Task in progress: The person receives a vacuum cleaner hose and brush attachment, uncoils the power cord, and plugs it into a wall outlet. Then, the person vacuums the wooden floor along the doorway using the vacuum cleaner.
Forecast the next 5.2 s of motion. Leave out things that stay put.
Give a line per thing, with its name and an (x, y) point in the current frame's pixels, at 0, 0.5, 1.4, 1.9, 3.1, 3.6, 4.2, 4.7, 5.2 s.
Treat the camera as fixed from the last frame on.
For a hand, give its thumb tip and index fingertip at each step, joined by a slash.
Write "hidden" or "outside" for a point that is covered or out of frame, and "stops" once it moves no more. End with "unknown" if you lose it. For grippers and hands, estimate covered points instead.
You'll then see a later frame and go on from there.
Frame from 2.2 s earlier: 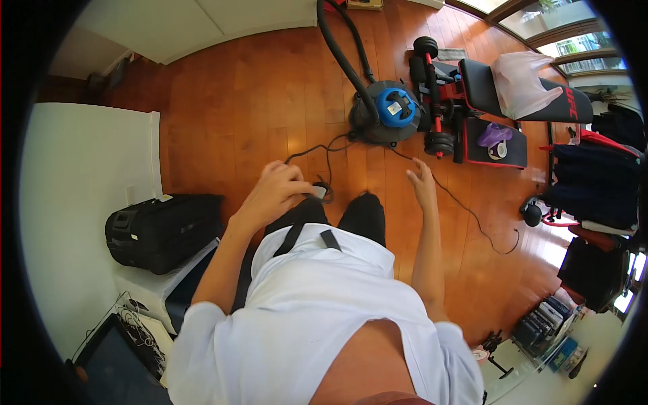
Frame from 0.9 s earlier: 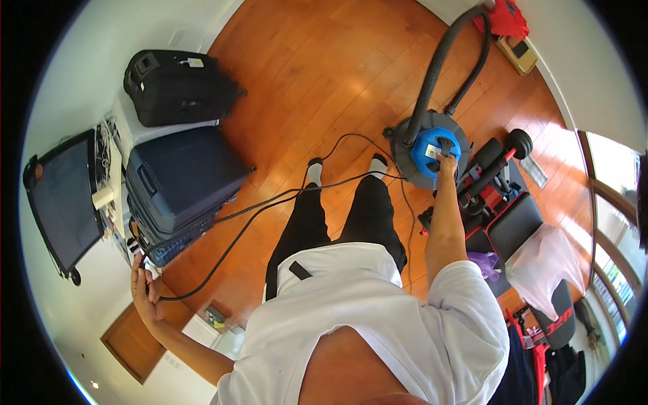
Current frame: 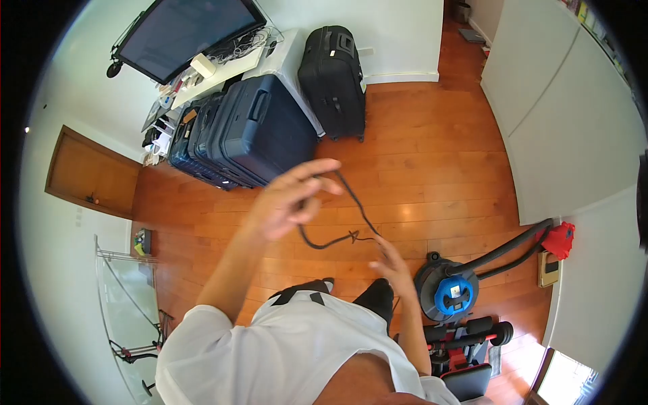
black power cord: (329, 241) (197, 266) (189, 254) (126, 294) (98, 211) (110, 208) (106, 183) (100, 183) (110, 172)
left hand: (314, 182)/(332, 165) (214, 290)/(231, 264) (119, 270)/(116, 267) (107, 264)/(106, 261) (94, 213)/(92, 209) (131, 219)/(132, 217) (97, 188)/(97, 186) (101, 181)/(100, 178) (110, 180)/(111, 179)
right hand: (375, 261)/(381, 239) (171, 265)/(178, 259) (352, 241)/(352, 240) (108, 266)/(111, 263) (105, 223)/(109, 216) (81, 184)/(81, 182) (114, 174)/(119, 178) (99, 184)/(100, 182) (108, 153)/(108, 150)

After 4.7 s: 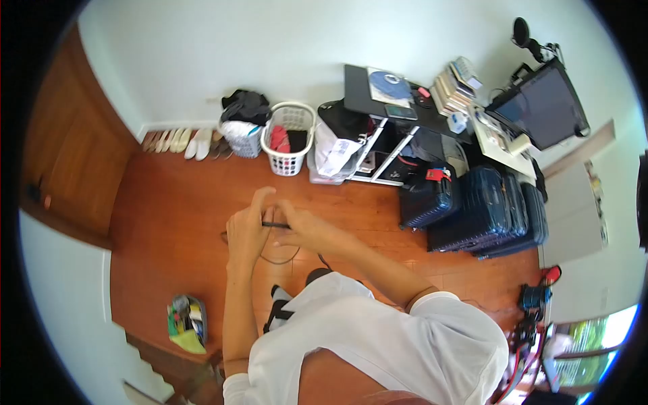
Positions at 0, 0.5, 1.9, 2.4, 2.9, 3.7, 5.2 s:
black power cord: (276, 226) (244, 167) (176, 123) (157, 91) (162, 90) (200, 95) (212, 123)
left hand: (272, 211)/(272, 190) (185, 184)/(187, 182) (136, 107)/(137, 107) (153, 89)/(155, 89) (147, 83)/(148, 84) (145, 128)/(150, 128) (146, 134)/(150, 133)
right hand: (277, 233)/(274, 217) (408, 125)/(413, 116) (249, 134)/(250, 137) (155, 98)/(157, 97) (173, 100)/(176, 100) (193, 90)/(194, 93) (213, 103)/(210, 107)

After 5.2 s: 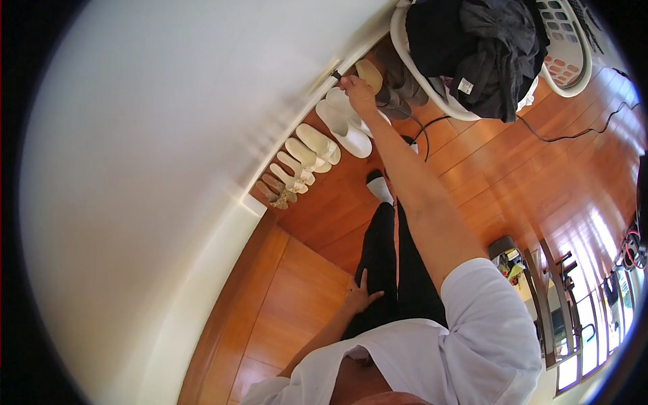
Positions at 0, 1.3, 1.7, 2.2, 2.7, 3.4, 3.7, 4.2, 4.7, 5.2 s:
left hand: (383, 293)/(362, 269) (505, 257)/(499, 243) (605, 204)/(600, 199) unknown
right hand: (342, 78)/(343, 88) (585, 291)/(586, 284) (619, 268)/(619, 264) (625, 253)/(624, 253) unknown

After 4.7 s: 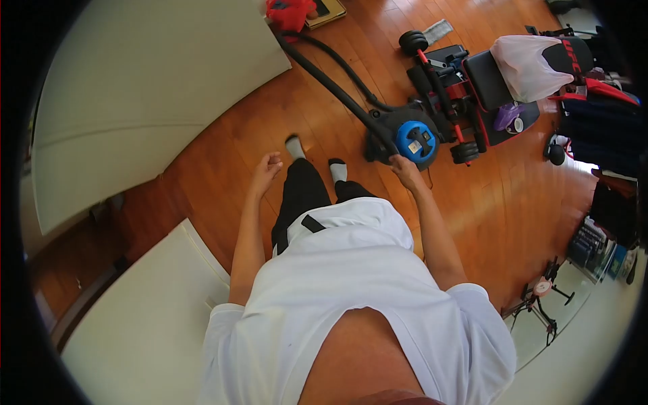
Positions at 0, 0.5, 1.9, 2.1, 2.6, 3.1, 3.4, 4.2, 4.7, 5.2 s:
black vacuum hose with brush attachment: (326, 81) (326, 81) outside outside outside (355, 20) (363, 5) outside outside outside
left hand: (281, 163)/(279, 154) (281, 65)/(279, 65) (364, 3)/(364, 4) (346, 16)/(358, 17) outside outside outside unknown
right hand: (392, 167)/(392, 158) (342, 99)/(345, 92) outside outside outside outside/(412, 8) (355, 107)/(332, 118) outside outside unknown

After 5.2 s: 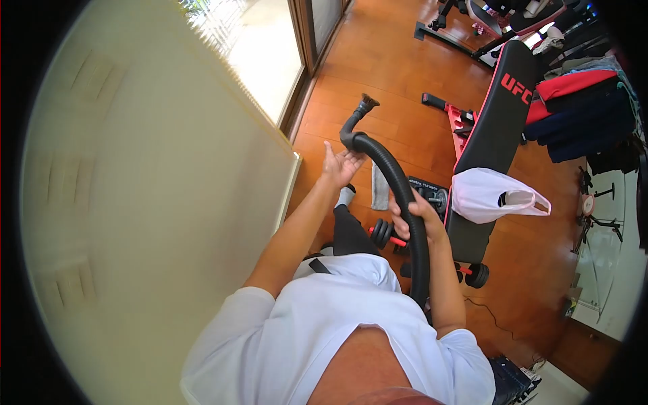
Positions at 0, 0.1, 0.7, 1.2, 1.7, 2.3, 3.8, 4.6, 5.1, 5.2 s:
blue and black canister vacuum cleaner: (435, 318) (435, 318) (435, 318) (435, 318) (435, 318) (435, 318) (388, 305) (362, 284) (344, 274) (340, 270)
black vacuum hose with brush attachment: (397, 180) (404, 162) (426, 82) (421, 54) (406, 72) (385, 210) (413, 227) (405, 197) (388, 157) (389, 155)
left hand: (324, 141)/(356, 144) (333, 125)/(362, 132) (414, 47)/(415, 52) (432, 17)/(431, 20) (429, 28)/(427, 30) (437, 122)/(434, 124) (452, 160)/(448, 161) (439, 135)/(435, 136) (424, 102)/(420, 104) (424, 99)/(421, 99)
right hand: (415, 205)/(395, 189) (431, 196)/(409, 180) (441, 128)/(432, 123) (405, 90)/(415, 100) (377, 131)/(391, 138) (437, 316)/(441, 323) (402, 320)/(403, 328) (366, 297)/(368, 308) (344, 283)/(343, 295) (340, 279)/(339, 291)

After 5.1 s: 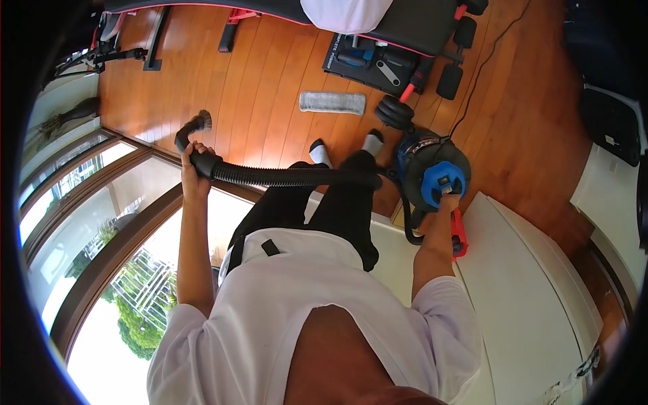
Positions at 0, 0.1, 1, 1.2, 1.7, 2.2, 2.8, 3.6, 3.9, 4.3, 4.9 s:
black vacuum hose with brush attachment: (278, 177) (275, 176) (157, 157) (115, 163) (101, 128) (110, 110) (115, 117) (112, 103) (113, 104) (123, 106) (161, 98)
left hand: (192, 145)/(197, 144) (188, 145)/(191, 145) (138, 143)/(144, 138) (103, 151)/(110, 145) (86, 125)/(90, 123) (109, 107)/(112, 107) (115, 117)/(117, 119) (111, 100)/(113, 104) (114, 97)/(115, 100) (124, 103)/(122, 112) (166, 101)/(165, 105)
right hand: (443, 191)/(456, 195) (437, 193)/(450, 198) (302, 130)/(307, 119) (178, 133)/(188, 125) (112, 135)/(117, 124) (131, 110)/(135, 100) (108, 111)/(112, 105) (99, 102)/(105, 97) (106, 105)/(109, 101) (115, 99)/(117, 97) (144, 86)/(144, 83)

